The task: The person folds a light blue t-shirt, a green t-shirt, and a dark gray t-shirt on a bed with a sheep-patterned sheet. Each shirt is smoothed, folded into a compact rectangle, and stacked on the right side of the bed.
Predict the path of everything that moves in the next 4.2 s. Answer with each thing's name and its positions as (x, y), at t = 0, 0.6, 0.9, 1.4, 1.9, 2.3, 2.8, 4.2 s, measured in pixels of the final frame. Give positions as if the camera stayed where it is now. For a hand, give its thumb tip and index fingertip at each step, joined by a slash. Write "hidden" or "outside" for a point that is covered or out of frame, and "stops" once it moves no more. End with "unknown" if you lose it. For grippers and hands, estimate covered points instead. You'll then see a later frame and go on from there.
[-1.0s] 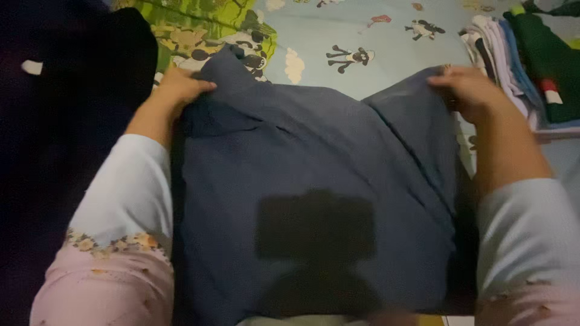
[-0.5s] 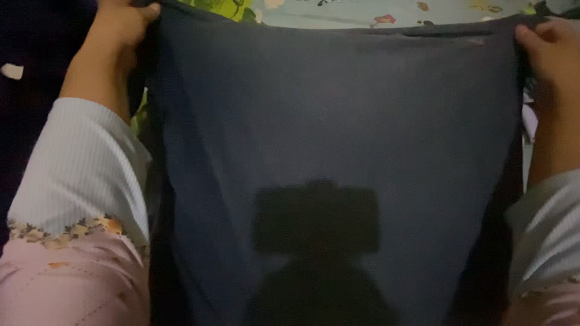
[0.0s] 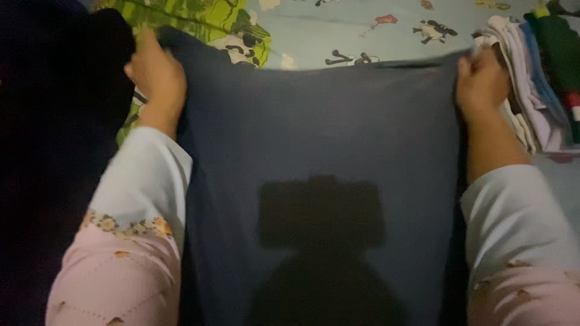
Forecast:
dark gray t-shirt: (324, 199) (318, 195) (317, 200) (315, 204) (322, 203) (331, 204) (329, 210) (311, 199)
left hand: (165, 50)/(153, 36) (172, 77)/(166, 65) (165, 78)/(162, 69) (180, 58)/(160, 42) (181, 54)/(166, 42) (174, 106)/(161, 113) (142, 101)/(131, 91) (192, 104)/(188, 94)
right hand: (469, 63)/(482, 56) (415, 101)/(417, 90) (438, 99)/(437, 90) (439, 88)/(440, 79) (450, 79)/(460, 78) (477, 80)/(483, 85) (475, 79)/(488, 68) (225, 45)/(212, 34)

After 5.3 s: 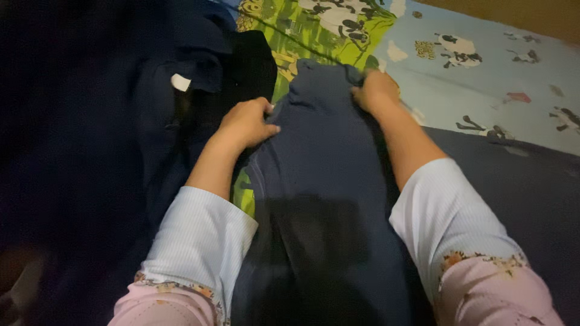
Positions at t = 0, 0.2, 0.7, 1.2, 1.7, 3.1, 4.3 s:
dark gray t-shirt: (385, 234) (386, 235) (378, 248) (405, 217) (418, 245) (412, 263) (395, 214)
left hand: (273, 127)/(265, 111) (270, 114)/(269, 103) (282, 145)/(267, 111) (236, 165)/(222, 141) (211, 225)/(201, 189) (224, 324)/(220, 325) (188, 263)/(184, 253)
right hand: (359, 86)/(370, 74) (376, 67)/(376, 62) (279, 128)/(282, 101) (266, 189)/(269, 151) (275, 224)/(277, 185) outside outside

